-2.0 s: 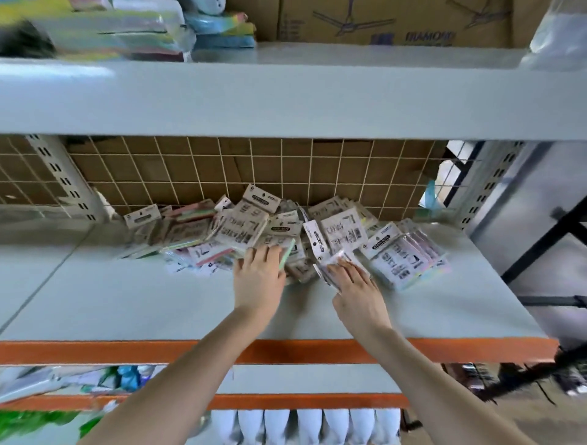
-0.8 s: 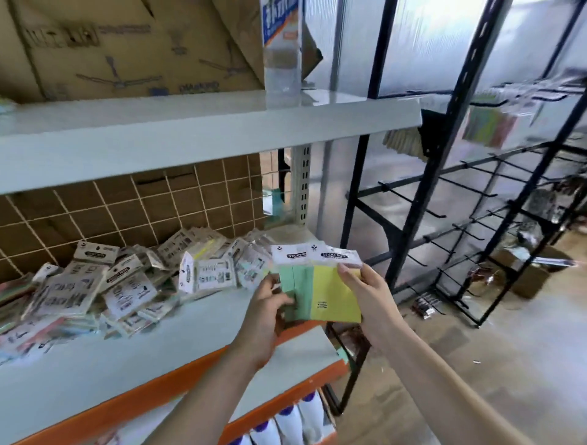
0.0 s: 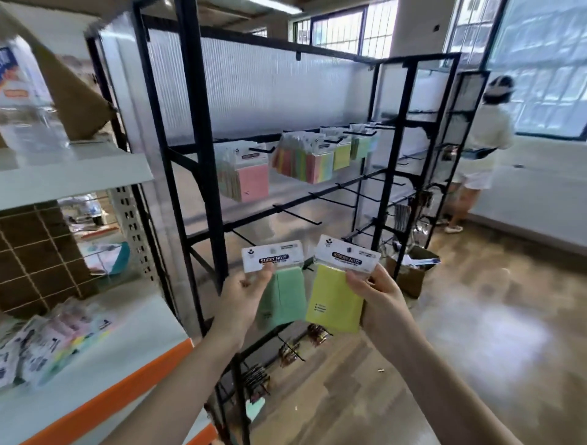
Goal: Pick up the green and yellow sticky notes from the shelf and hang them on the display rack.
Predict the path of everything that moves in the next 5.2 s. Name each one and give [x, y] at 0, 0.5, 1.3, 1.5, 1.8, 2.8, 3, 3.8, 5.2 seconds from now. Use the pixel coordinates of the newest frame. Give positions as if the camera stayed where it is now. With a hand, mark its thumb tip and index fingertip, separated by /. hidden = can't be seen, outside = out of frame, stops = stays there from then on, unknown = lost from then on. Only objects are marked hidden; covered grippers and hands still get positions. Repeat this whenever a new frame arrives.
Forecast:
green sticky note pack: [278, 286] [336, 222] [366, 183] [369, 177] [363, 169] [355, 160] [346, 160] [389, 161] [367, 145]
yellow sticky note pack: [339, 287] [380, 238] [395, 192] [404, 178] [393, 155] [362, 152] [348, 150] [343, 151] [343, 151]
left hand: [271, 263]/[273, 271] [334, 202]/[330, 218] [367, 166]/[367, 177] [369, 161]/[368, 172] [360, 155]/[365, 161] [355, 146]/[355, 163] [345, 147]/[353, 157] [391, 145]/[390, 152] [365, 141]/[363, 144]
right hand: [344, 276]/[343, 270] [374, 214]/[373, 225] [392, 166]/[389, 183] [407, 152]/[400, 168] [396, 133]/[397, 144] [362, 134]/[363, 140] [354, 140]/[355, 142] [389, 144]/[389, 147] [374, 141]/[376, 139]

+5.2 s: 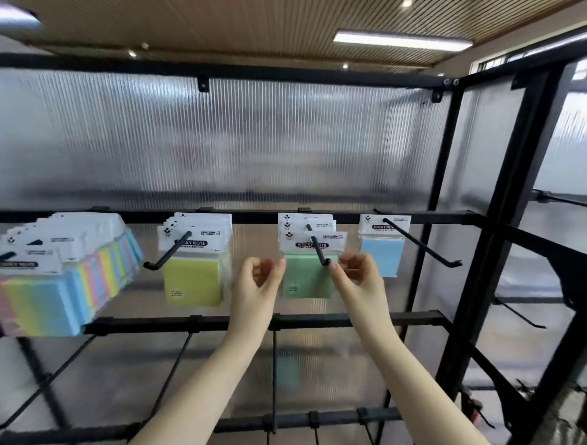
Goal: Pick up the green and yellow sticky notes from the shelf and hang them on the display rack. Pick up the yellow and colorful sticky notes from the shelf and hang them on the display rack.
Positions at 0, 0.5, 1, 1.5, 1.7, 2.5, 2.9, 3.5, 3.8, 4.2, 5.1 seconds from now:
left hand: [283, 260]/[277, 265] [273, 282]/[270, 285] [211, 345]/[219, 343] outside outside outside outside outside outside outside outside
right hand: [329, 262]/[337, 259] [334, 285]/[336, 292] [232, 333]/[229, 350] outside outside outside outside outside outside outside outside

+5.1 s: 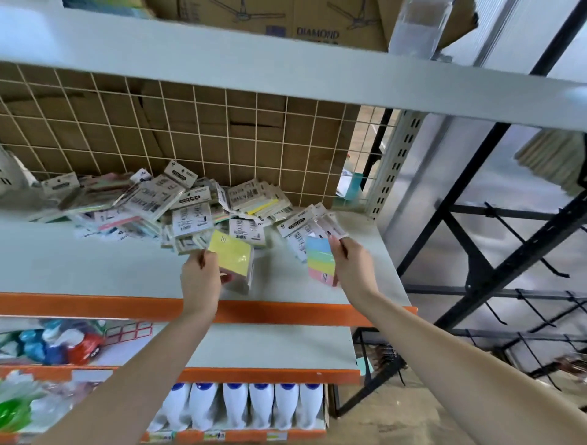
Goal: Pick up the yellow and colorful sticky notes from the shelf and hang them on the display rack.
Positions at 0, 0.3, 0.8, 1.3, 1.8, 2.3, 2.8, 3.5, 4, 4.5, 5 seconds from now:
yellow sticky note pack: [231, 257] [271, 256] [333, 285] [449, 319] outside outside outside outside outside outside outside
multicolor striped sticky note pack: [321, 256] [337, 258] [414, 292] outside outside outside outside outside outside outside outside
left hand: [208, 256]/[218, 259] [267, 268]/[268, 263] [345, 295]/[343, 295] [467, 340]/[467, 337] outside outside outside outside outside outside outside
right hand: [331, 236]/[337, 260] [355, 257]/[352, 258] [423, 291]/[405, 283] outside/[575, 334] outside outside outside outside outside outside outside

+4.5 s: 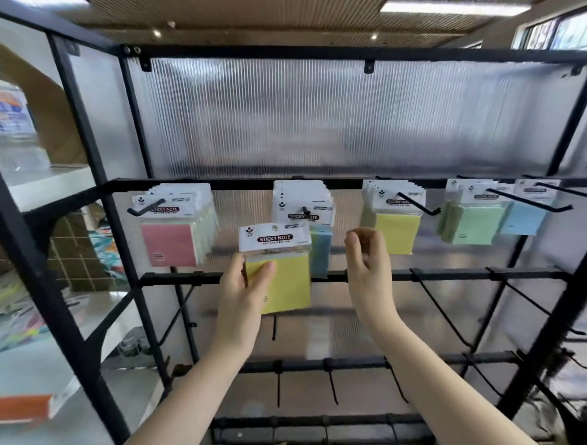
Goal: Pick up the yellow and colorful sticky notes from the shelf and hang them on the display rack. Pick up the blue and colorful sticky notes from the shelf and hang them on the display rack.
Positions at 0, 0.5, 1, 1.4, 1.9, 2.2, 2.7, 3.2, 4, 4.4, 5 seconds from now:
yellow sticky note pack: [278, 270] [418, 276] [441, 252] [414, 234] [401, 228] [392, 232] stops
left hand: [273, 262]/[275, 253] [411, 267]/[408, 258] [427, 206]/[421, 233] [397, 210]/[380, 209] [381, 213]/[366, 223] [371, 251]/[365, 254] [318, 314]/[321, 309] [117, 366]/[122, 356] outside outside outside
right hand: [348, 235]/[346, 237] [426, 235]/[440, 257] [445, 208]/[458, 226] [428, 210]/[436, 213] [414, 215]/[419, 221] [416, 251]/[413, 262] [336, 291]/[331, 293] [158, 342]/[163, 337] outside outside [4, 341]/[24, 311]

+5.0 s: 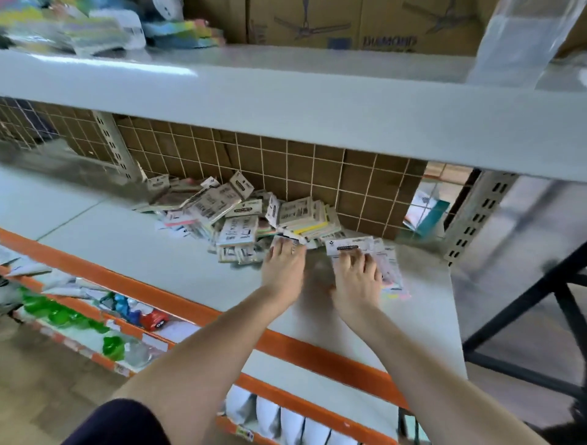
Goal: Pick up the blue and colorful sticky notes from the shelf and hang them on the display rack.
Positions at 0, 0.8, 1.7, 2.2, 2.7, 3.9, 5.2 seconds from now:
blue sticky note pack: [288, 248] [283, 257] [283, 276] [381, 331] outside hidden hidden
multicolor striped sticky note pack: [351, 257] [319, 276] [339, 300] [457, 412] outside hidden hidden
left hand: [300, 269]/[298, 243] [276, 282]/[288, 260] [281, 261]/[287, 263] [371, 324]/[375, 323] outside unknown
right hand: [334, 285]/[345, 254] [305, 298]/[315, 276] [362, 308]/[352, 297] [484, 406]/[481, 406] outside unknown

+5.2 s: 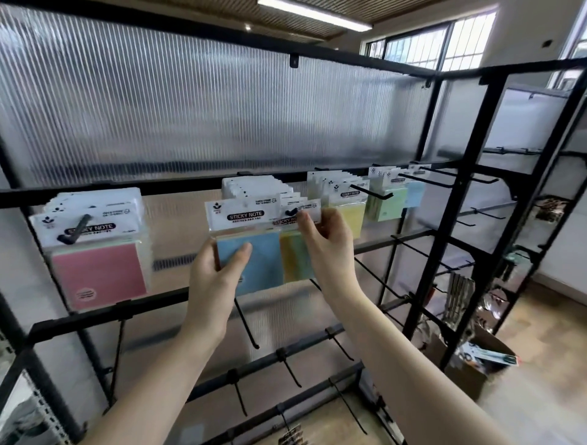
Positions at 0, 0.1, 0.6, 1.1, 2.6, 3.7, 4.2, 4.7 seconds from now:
blue sticky note pack: [246, 251] [248, 252] [273, 274] [425, 268] [493, 201] [423, 193] [420, 189] [420, 189]
left hand: [248, 244]/[247, 235] [249, 245]/[248, 238] [275, 274]/[261, 257] [430, 265]/[421, 245] [494, 177]/[480, 196] [414, 191]/[397, 192] [402, 200]/[388, 205] [412, 244]/[403, 240]
right hand: [298, 211]/[307, 221] [297, 213]/[307, 214] [326, 238]/[328, 241] [450, 236]/[423, 247] [494, 180]/[488, 192] [433, 184]/[431, 183] [420, 199]/[417, 204] [416, 233]/[412, 235]

